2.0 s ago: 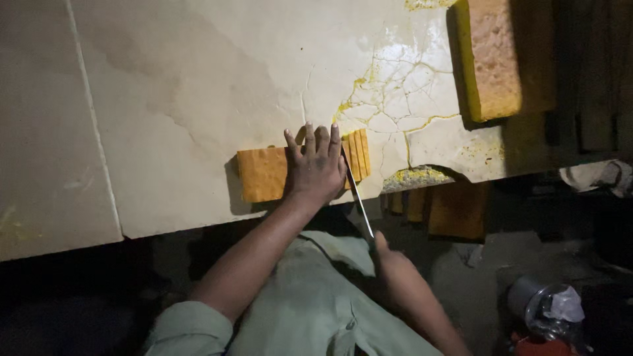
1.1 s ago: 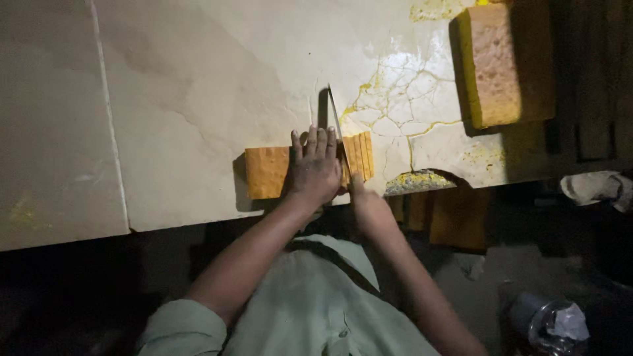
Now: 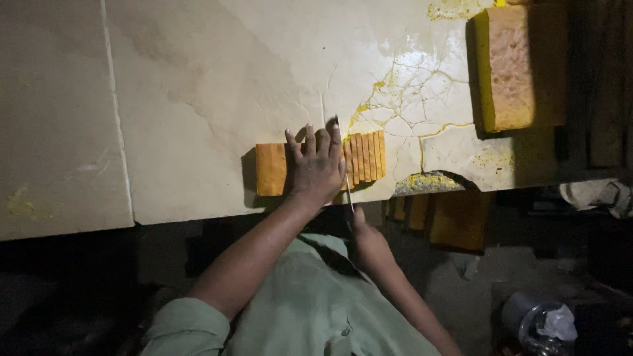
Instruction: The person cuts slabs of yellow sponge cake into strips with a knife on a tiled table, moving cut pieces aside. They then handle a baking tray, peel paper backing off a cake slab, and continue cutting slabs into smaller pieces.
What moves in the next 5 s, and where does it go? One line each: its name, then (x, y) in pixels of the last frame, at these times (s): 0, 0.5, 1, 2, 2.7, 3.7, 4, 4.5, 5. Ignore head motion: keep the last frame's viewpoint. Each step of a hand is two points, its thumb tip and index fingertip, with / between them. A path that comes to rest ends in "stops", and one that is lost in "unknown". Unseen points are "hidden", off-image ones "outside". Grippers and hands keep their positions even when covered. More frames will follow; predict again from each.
long knife: (347, 186) (357, 211) (343, 174) (335, 156) (327, 146) (330, 202) (312, 144) (315, 176) (324, 206)
left hand: (340, 159)/(332, 128) (337, 161)/(330, 130) (332, 158)/(327, 124) (326, 154)/(317, 120) (317, 154)/(312, 123) (311, 162)/(303, 128) (303, 158)/(299, 127) (306, 159)/(297, 124) (302, 155)/(294, 120)
right hand: (362, 241)/(363, 210) (351, 246)/(363, 246) (339, 234)/(356, 198) (336, 217)/(347, 183) (331, 198)/(339, 178) (341, 252)/(340, 224) (309, 200)/(319, 182) (320, 231)/(330, 195) (331, 249)/(334, 223)

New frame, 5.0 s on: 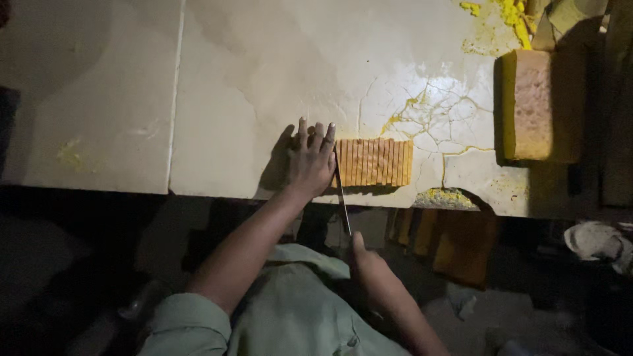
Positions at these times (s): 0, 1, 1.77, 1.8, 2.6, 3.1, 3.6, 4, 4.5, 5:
long knife: (344, 210) (335, 151) (326, 139) (326, 147) (336, 215) (322, 140) (325, 154) (331, 219) (318, 140) (313, 158)
left hand: (335, 155)/(333, 122) (325, 152)/(328, 121) (321, 150)/(319, 120) (321, 152)/(320, 122) (321, 158)/(316, 123) (313, 150)/(314, 119) (315, 158)/(314, 124) (316, 160)/(312, 125) (308, 151)/(297, 119) (305, 159)/(300, 139)
right hand: (346, 252)/(352, 228) (332, 202)/(341, 180) (326, 189)/(333, 179) (332, 188)/(333, 191) (337, 239)/(340, 241) (319, 187)/(329, 170) (318, 199)/(331, 190) (318, 272)/(332, 241) (307, 200)/(321, 184) (310, 210)/(318, 209)

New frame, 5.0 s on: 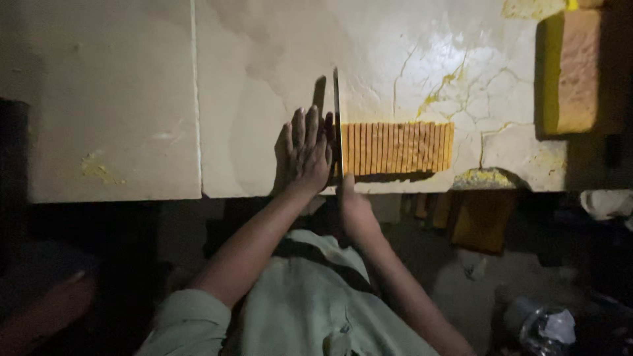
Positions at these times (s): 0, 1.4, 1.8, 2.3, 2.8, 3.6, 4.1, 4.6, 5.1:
long knife: (339, 143) (440, 154) (444, 115) (341, 39) outside (477, 208) (542, 174) (568, 119) (439, 141)
brown-topped sponge cake slab: (392, 148) (376, 143) (394, 143) (273, 65) outside stops
brown-topped sponge cake slab: (576, 71) (576, 71) (576, 71) (576, 71) (576, 71) (576, 71) (576, 71) (553, 93) (388, 147)
thin yellow cake end slice: hidden (307, 145) outside hidden hidden hidden hidden hidden hidden
left hand: (329, 145)/(322, 123) (306, 134)/(297, 128) (372, 141)/(364, 90) (234, 110)/(213, 67) (115, 14)/outside (411, 200)/(409, 165) (503, 88)/(517, 56) (537, 72)/(552, 32) (374, 170)/(362, 123)
right hand: (341, 200)/(346, 197) (416, 215)/(429, 191) (449, 174)/(452, 152) (341, 90)/(347, 81) (250, 7)/outside (480, 230)/(487, 224) (520, 202)/(522, 207) (537, 160)/(546, 159) (440, 183)/(432, 183)

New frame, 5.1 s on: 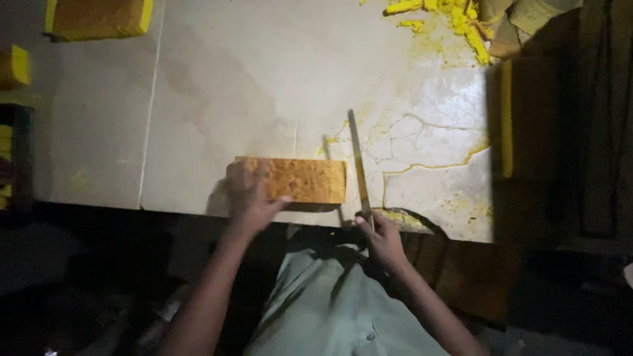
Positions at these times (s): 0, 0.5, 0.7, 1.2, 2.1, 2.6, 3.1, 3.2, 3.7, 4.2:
long knife: (361, 180) (347, 214) (341, 203) (335, 244) (345, 197) (365, 226) (349, 171) (349, 182) (352, 187) (350, 231)
brown-topped sponge cake slab: (291, 180) (276, 187) (273, 186) (271, 190) (270, 188) (294, 188) stops
left hand: (288, 200)/(268, 158) (319, 212)/(331, 163) (327, 199)/(328, 162) (328, 197)/(329, 163) (312, 210)/(318, 165) (333, 218)/(342, 169) (341, 194)/(342, 163) (341, 195)/(342, 163) (339, 191)/(339, 160) (339, 193)/(337, 161)
right hand: (359, 220)/(357, 221) (346, 258)/(351, 248) (339, 245)/(347, 227) (327, 285)/(337, 264) (344, 248)/(355, 229) (344, 272)/(360, 254) (348, 211)/(358, 203) (345, 229)/(355, 218) (351, 227)/(357, 219) (350, 285)/(359, 257)

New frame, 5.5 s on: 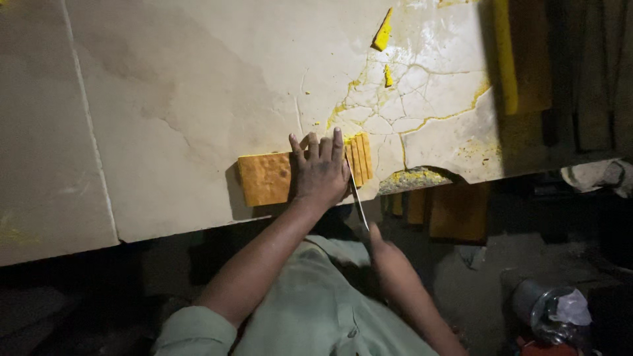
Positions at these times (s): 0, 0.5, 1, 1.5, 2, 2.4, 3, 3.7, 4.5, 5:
long knife: (359, 203) (355, 196) (335, 137) (338, 152) (339, 182) (341, 188) (330, 167) (339, 202) (330, 195) (329, 204)
left hand: (344, 165)/(335, 132) (338, 164)/(331, 130) (333, 159)/(324, 127) (330, 160)/(320, 128) (329, 163)/(318, 131) (325, 163)/(315, 130) (318, 162)/(310, 129) (316, 164)/(305, 132) (312, 163)/(299, 131) (306, 164)/(297, 132)
right hand: (371, 255)/(371, 222) (367, 247)/(368, 213) (348, 196)/(354, 171) (345, 202)/(351, 182) (355, 225)/(356, 206) (350, 236)/(352, 208) (344, 201)/(344, 197) (346, 244)/(350, 223) (337, 250)/(344, 217) (323, 264)/(340, 220)

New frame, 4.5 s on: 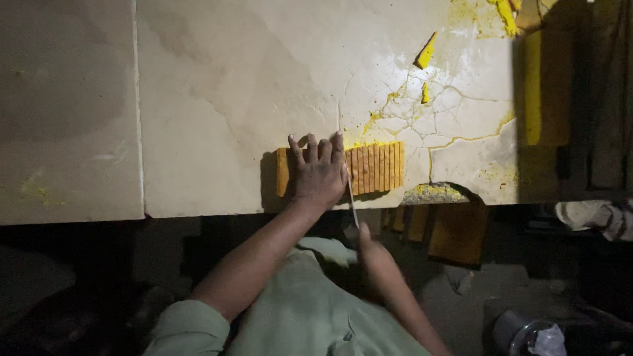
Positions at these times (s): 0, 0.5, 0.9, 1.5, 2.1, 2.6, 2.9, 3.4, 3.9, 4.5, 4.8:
long knife: (352, 200) (355, 209) (342, 148) (338, 154) (335, 166) (338, 201) (324, 140) (327, 167) (331, 204) (335, 216) (319, 153)
left hand: (342, 167)/(336, 134) (338, 167)/(334, 134) (336, 159)/(331, 127) (330, 165)/(325, 131) (328, 164)/(323, 131) (327, 168)/(320, 134) (320, 160)/(316, 129) (318, 166)/(313, 132) (318, 166)/(311, 133) (312, 160)/(306, 128) (308, 155)/(304, 123)
right hand: (354, 255)/(363, 223) (343, 266)/(364, 225) (338, 191)/(347, 174) (344, 194)/(341, 190) (342, 211)/(346, 203) (343, 259)/(349, 230) (325, 209)/(339, 173) (325, 226)/(340, 193) (336, 260)/(344, 231) (325, 249)/(339, 251) (311, 208)/(323, 182)

